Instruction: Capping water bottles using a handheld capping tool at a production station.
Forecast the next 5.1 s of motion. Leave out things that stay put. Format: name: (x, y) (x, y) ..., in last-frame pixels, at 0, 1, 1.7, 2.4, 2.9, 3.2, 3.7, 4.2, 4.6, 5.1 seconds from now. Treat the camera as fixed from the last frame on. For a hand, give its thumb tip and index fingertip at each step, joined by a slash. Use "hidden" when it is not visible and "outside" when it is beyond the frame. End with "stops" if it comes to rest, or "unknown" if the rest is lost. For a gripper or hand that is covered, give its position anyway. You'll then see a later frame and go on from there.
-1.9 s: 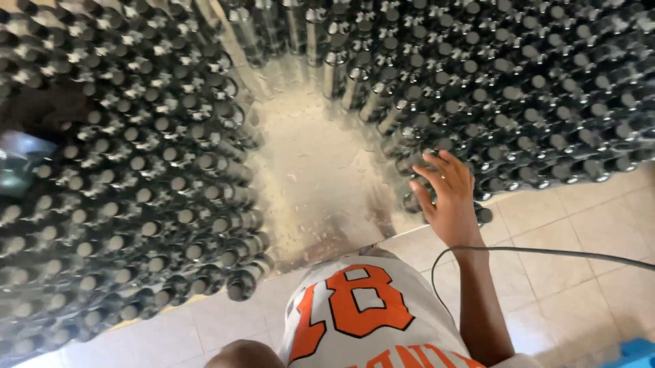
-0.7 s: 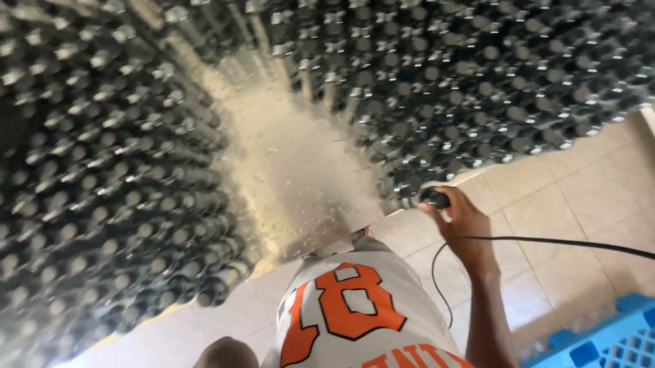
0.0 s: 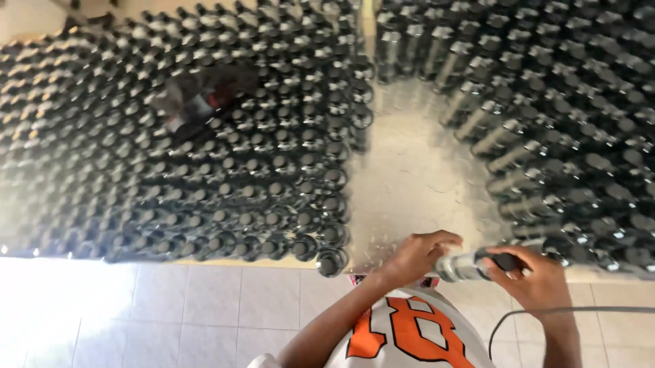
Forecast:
clear water bottle with black cap: (469, 267) (427, 239) (429, 235) (434, 233) (432, 241) (431, 241) (436, 242) (437, 245) (434, 246) (431, 240)
left hand: (445, 255)/(461, 244) (440, 240)/(437, 237) (446, 240)/(436, 233) (446, 245)/(444, 238) (446, 246)/(445, 242) (450, 251)/(439, 239) (443, 242)/(452, 246) (447, 250)/(452, 252) (444, 246)/(446, 254) (442, 264)/(423, 245)
right hand: (487, 266)/(488, 254) (441, 181)/(420, 186) (452, 178)/(429, 183) (461, 180)/(448, 174) (458, 182)/(438, 186) (455, 187)/(437, 191) (469, 184)/(449, 189) (474, 188)/(442, 192) (471, 191)/(452, 198) (455, 202)/(444, 210)

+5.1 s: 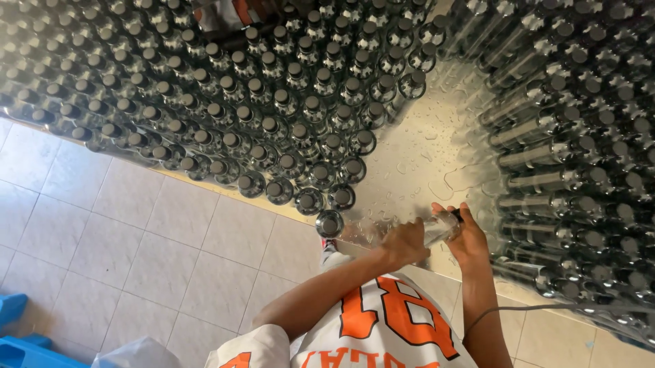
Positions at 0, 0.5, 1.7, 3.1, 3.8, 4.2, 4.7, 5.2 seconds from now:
clear water bottle with black cap: (428, 232) (417, 231) (407, 136) (403, 119) stops
clear water bottle with black cap: (534, 279) (534, 279) (534, 279) (534, 279) (534, 279) (525, 274) (510, 261) (464, 223)
left hand: (432, 257)/(417, 233) (427, 238)/(423, 217) (416, 238)/(407, 199) (417, 240)/(419, 219) (435, 256)/(435, 235) (447, 265)/(448, 246) (464, 274)/(467, 237) (470, 252)/(459, 223)
right hand: (464, 204)/(450, 207) (465, 214)/(449, 215) (396, 144)/(425, 120) (468, 177)/(448, 180) (522, 235)/(532, 231) (536, 272)/(555, 278) (511, 261)/(524, 255) (490, 200)/(485, 193)

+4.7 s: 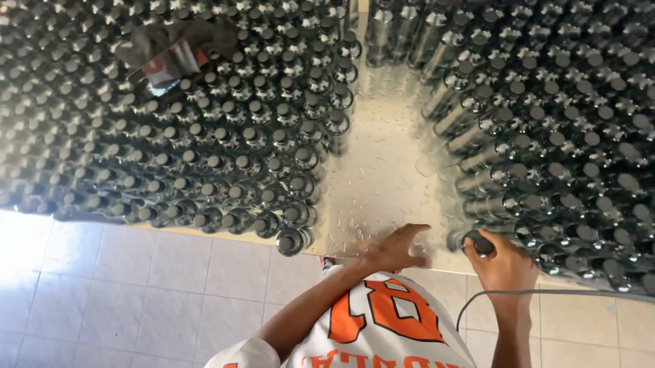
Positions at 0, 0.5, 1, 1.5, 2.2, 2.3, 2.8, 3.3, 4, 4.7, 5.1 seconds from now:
clear water bottle with black cap: (468, 242) (410, 216) (396, 228) (395, 233) (391, 227) (394, 226) (394, 237) (375, 227) (390, 246) (393, 243) (408, 242)
left hand: (430, 264)/(429, 227) (422, 242)/(411, 216) (413, 231)/(410, 228) (405, 233)/(400, 230) (408, 244)/(403, 230) (409, 247)/(405, 231) (409, 249)/(412, 241) (388, 245)/(391, 233) (393, 248)/(409, 249) (409, 253)/(409, 245) (409, 242)/(424, 256)
right hand: (469, 242)/(481, 233) (429, 188)/(425, 182) (416, 177)/(401, 177) (418, 182)/(400, 182) (422, 173)/(403, 170) (425, 178)/(411, 173) (435, 174)/(396, 174) (400, 180)/(384, 181) (425, 182)/(386, 180) (430, 192)/(406, 192) (459, 181)/(427, 182)

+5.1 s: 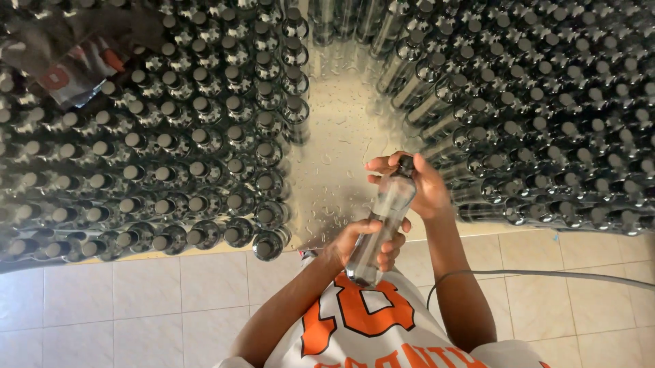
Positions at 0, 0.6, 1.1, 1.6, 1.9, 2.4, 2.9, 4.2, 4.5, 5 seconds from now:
clear water bottle with black cap: (381, 223) (389, 219) (375, 215) (361, 193) (328, 185) (296, 145) stops
clear water bottle with black cap: hidden hidden hidden hidden hidden hidden hidden (382, 197) (360, 204) (363, 210)
left hand: (382, 223)/(399, 234) (392, 219)/(404, 228) (388, 221)/(387, 224) (368, 215)/(350, 194) (343, 200)/(314, 181) (325, 184)/(311, 170) (315, 180)/(298, 163) (392, 231)/(380, 200) (374, 208)/(370, 202) (382, 205)/(380, 207)
right hand: (420, 154)/(390, 160) (439, 156)/(394, 154) (400, 160)/(389, 169) (376, 166)/(366, 163) (322, 194)/(328, 155) (298, 165)/(310, 133) (371, 191)/(382, 169) (390, 185)/(386, 169) (388, 160)/(379, 150) (367, 162)/(352, 163)

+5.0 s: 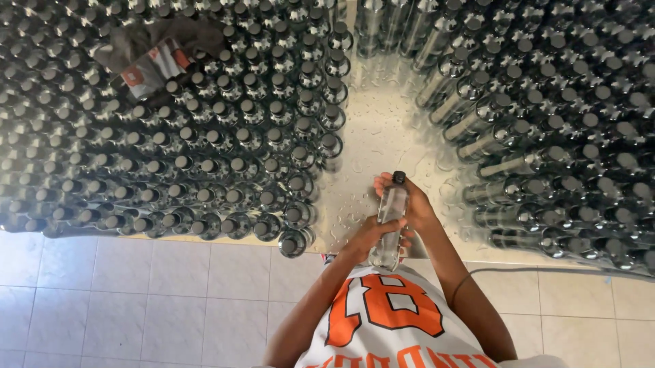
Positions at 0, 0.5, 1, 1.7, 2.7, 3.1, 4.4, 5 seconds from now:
clear water bottle with black cap: (389, 222) (389, 218) (392, 225) (374, 217) (389, 229) (389, 234) (390, 220) (376, 210)
left hand: (409, 219)/(407, 221) (404, 223)/(406, 218) (403, 232)/(411, 225) (384, 219)/(392, 220) (402, 233)/(406, 237) (401, 235)/(407, 239) (376, 222)/(388, 203) (376, 226)/(362, 200)
right hand: (399, 175)/(383, 174) (394, 190)/(385, 181) (412, 174)/(404, 166) (419, 173)/(397, 169) (426, 171)/(397, 173) (425, 178)/(410, 185) (390, 185)/(375, 194) (376, 211)/(387, 181)

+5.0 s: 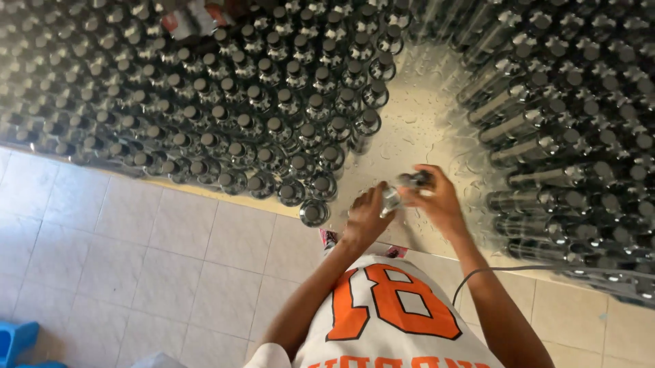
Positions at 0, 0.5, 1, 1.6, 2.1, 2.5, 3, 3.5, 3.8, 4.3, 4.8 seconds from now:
clear water bottle with black cap: (399, 191) (360, 154) (356, 149) stops
clear water bottle with black cap: hidden hidden (523, 198) (515, 198) (480, 207) (430, 209) (423, 213) (431, 206) (427, 208) (430, 209) (416, 209)
left hand: (392, 210)/(383, 182) (359, 181)/(360, 170) (368, 186)/(364, 173) (419, 214)/(421, 203) (458, 242)/(462, 192) (450, 220)/(443, 218) (457, 218)/(443, 223) (447, 217)/(447, 219) (444, 218)/(440, 218) (441, 227)/(436, 222) (433, 226)/(419, 219)
right hand: (399, 192)/(415, 165) (358, 162)/(371, 139) (446, 193)/(452, 178) (519, 200)/(544, 197) (485, 214)/(491, 203) (463, 159)/(447, 165) (451, 160)/(427, 160) (486, 152)/(448, 147) (467, 158)/(444, 157) (475, 172)/(458, 165) (457, 169)/(437, 169)

